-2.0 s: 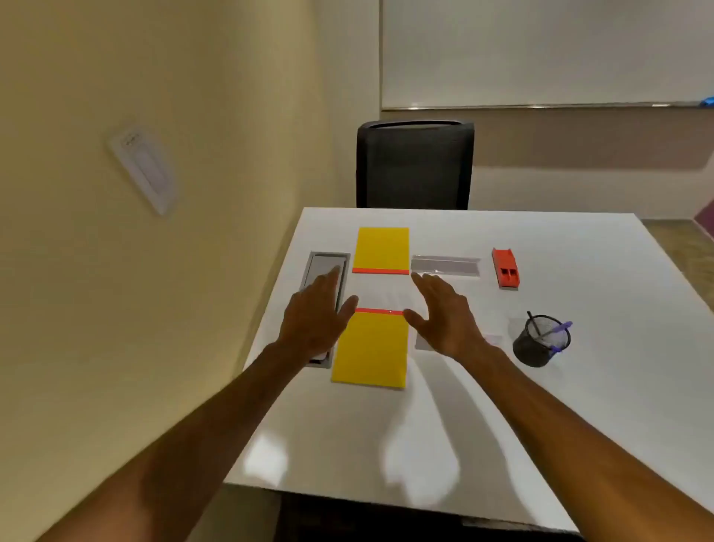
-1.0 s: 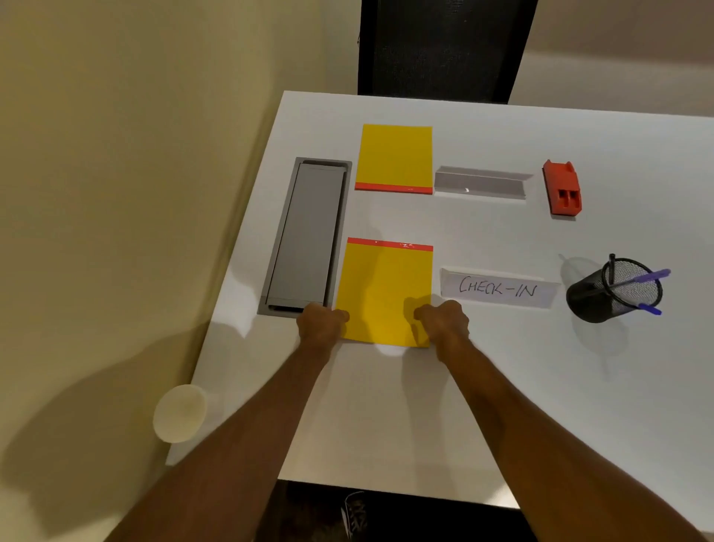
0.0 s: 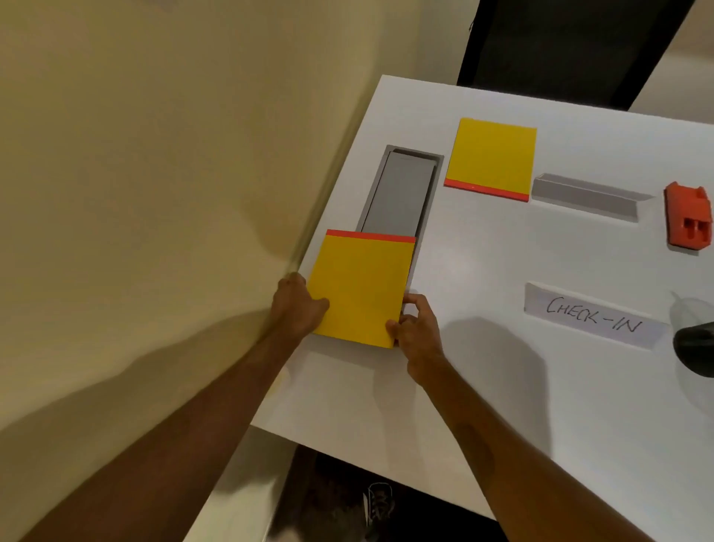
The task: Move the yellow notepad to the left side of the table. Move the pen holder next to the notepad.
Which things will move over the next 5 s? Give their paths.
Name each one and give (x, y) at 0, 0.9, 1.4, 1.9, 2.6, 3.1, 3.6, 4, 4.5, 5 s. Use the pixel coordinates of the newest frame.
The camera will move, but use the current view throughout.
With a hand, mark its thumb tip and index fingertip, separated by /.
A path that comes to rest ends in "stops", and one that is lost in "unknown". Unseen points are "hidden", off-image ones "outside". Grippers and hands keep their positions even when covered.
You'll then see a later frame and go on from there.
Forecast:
yellow notepad with red binding: (360, 287) (339, 299) (343, 302) stops
black mesh pen holder with pens: (697, 349) (697, 349) (697, 349) (697, 349) outside outside (611, 361) (479, 307) (362, 237) (341, 196)
left hand: (325, 303)/(307, 292) (340, 335)/(317, 297) (401, 325)/(378, 283) (564, 393)/(543, 341) (570, 396)/(550, 344) (570, 396)/(554, 346) (622, 421)/(587, 331) (501, 354)/(466, 296) (385, 270)/(350, 232) (367, 222)/(324, 195)
right hand: (393, 328)/(393, 302) (370, 336)/(378, 319) (439, 339)/(448, 328) (645, 399)/(683, 404) (698, 347)/outside outside (596, 399)/(641, 352) (485, 361)/(505, 300) (414, 301)/(426, 267) (412, 303)/(424, 269)

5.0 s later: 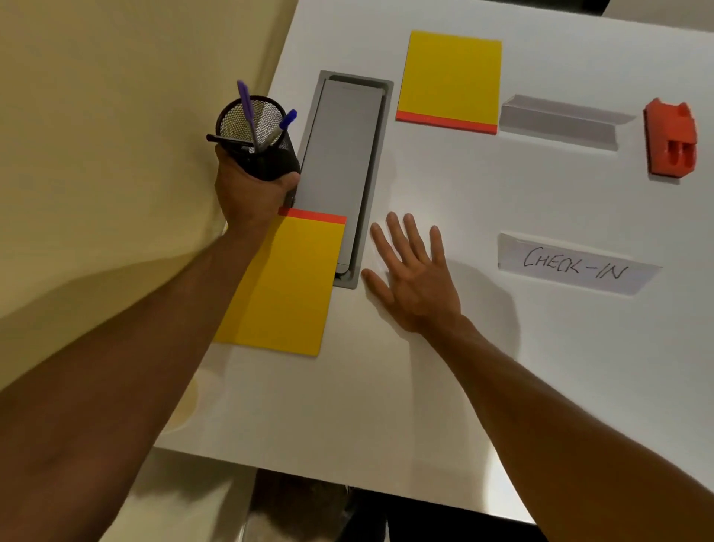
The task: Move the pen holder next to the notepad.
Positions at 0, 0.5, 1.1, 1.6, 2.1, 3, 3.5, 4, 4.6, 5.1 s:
black mesh pen holder with pens: (257, 136) (249, 138) (250, 145) (255, 156) stops
left hand: (299, 172)/(237, 138) (288, 168)/(227, 142) (289, 176)/(232, 155) (280, 213)/(229, 192) (440, 344)/(390, 255) unknown
right hand: (367, 271)/(379, 228) (369, 271)/(380, 225) (369, 271)/(381, 226) (367, 279)/(379, 226) (471, 380)/(472, 314) unknown

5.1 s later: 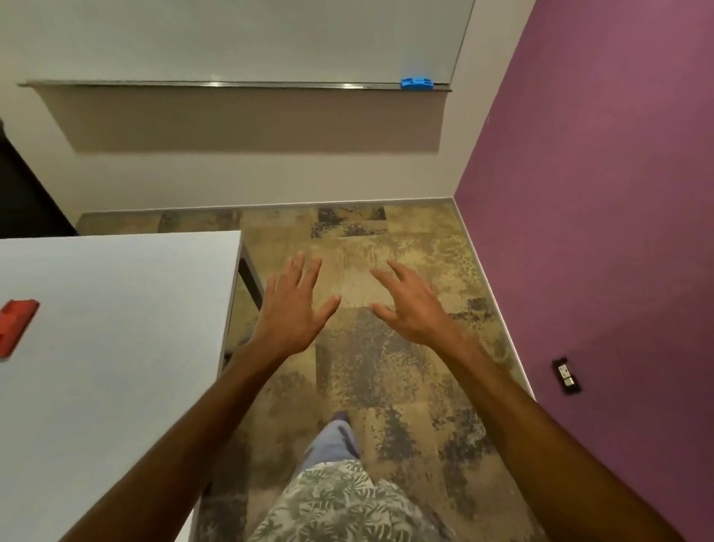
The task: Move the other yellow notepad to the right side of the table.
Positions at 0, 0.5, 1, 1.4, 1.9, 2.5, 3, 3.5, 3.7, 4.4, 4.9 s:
left hand: (337, 293)/(317, 252) (314, 168)/(289, 146) (258, 116)/(233, 100) (221, 80)/(187, 72) (148, 76)/(112, 72) (20, 75)/outside outside outside outside outside outside
right hand: (372, 303)/(375, 266) (335, 178)/(334, 155) (278, 120)/(271, 104) (238, 85)/(224, 75) (169, 81)/(146, 71) (15, 56)/outside outside outside outside outside outside

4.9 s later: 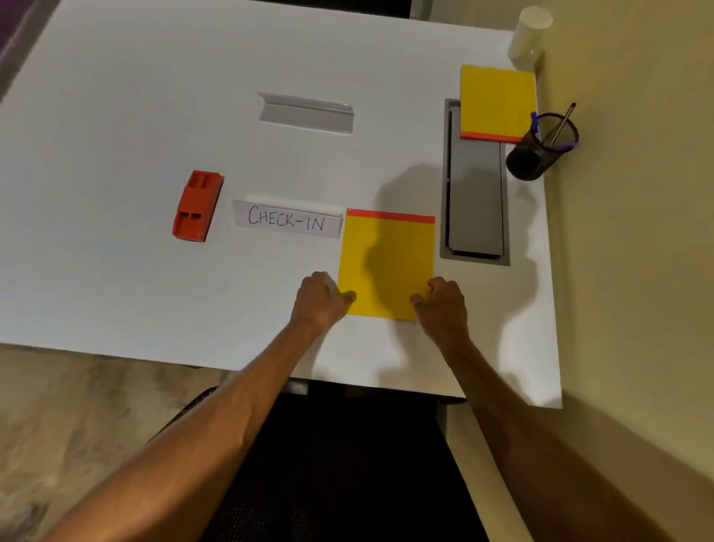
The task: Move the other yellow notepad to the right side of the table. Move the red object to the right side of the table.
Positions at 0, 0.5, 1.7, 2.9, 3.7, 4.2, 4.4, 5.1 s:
yellow notepad with red binding: (386, 264) (388, 264) (498, 327) stops
left hand: (354, 292)/(334, 298) (349, 280)/(341, 286) (455, 356)/(455, 346) (378, 308)/(367, 285) (194, 282)/(155, 243) (200, 249)/(154, 221) (208, 232)/(172, 211) (193, 244)/(178, 237)
right hand: (416, 298)/(427, 300) (429, 282)/(439, 285) (555, 361)/(548, 355) (433, 313)/(436, 294) (228, 299)/(231, 257) (226, 294)/(231, 257) (228, 295)/(232, 257) (222, 283)/(239, 248)

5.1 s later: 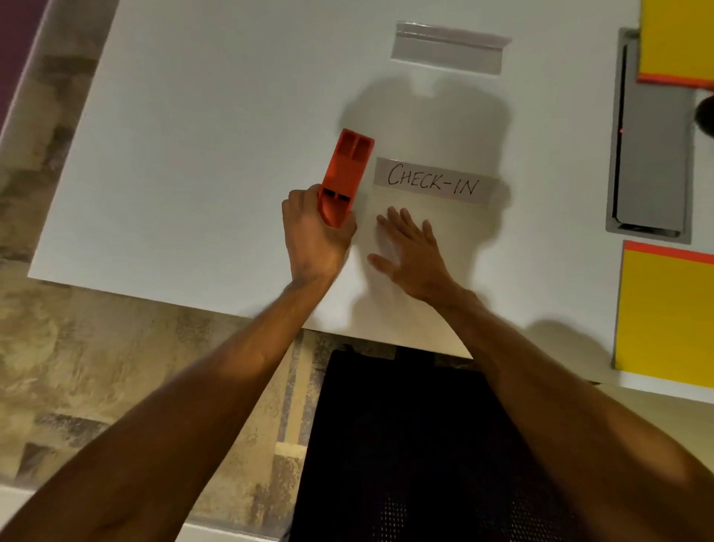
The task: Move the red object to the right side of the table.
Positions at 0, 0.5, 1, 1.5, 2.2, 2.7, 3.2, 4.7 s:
red whiteboard eraser: (346, 177) (497, 224) (662, 248) outside outside outside outside hidden
left hand: (353, 209)/(334, 200) (474, 265)/(464, 227) (604, 283)/(585, 223) (598, 243)/(574, 201) (594, 245)/(578, 200) (595, 244)/(573, 200) (610, 244)/(581, 195) outside
right hand: (370, 252)/(383, 213) (511, 223)/(501, 231) (669, 241)/(682, 244) outside (708, 198)/outside outside outside outside

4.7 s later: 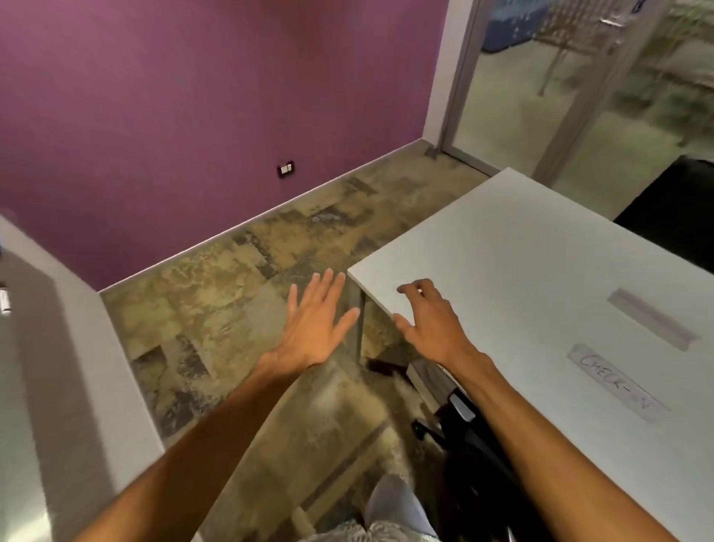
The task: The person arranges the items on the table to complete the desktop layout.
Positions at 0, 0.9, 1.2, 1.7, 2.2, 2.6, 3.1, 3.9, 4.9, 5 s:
left hand: (355, 307)/(339, 272) (292, 173)/(279, 156) (296, 151)/(288, 137) (316, 100)/(319, 90) (380, 78)/(385, 71) (430, 68)/(436, 60) (488, 57)/(498, 50) (603, 62)/(618, 57) outside outside
right hand: (393, 316)/(399, 290) (313, 183)/(317, 170) (319, 164)/(324, 152) (337, 118)/(348, 110) (396, 101)/(407, 95) (442, 85)/(454, 81) (500, 79)/(514, 77) (610, 82)/(625, 83) outside outside

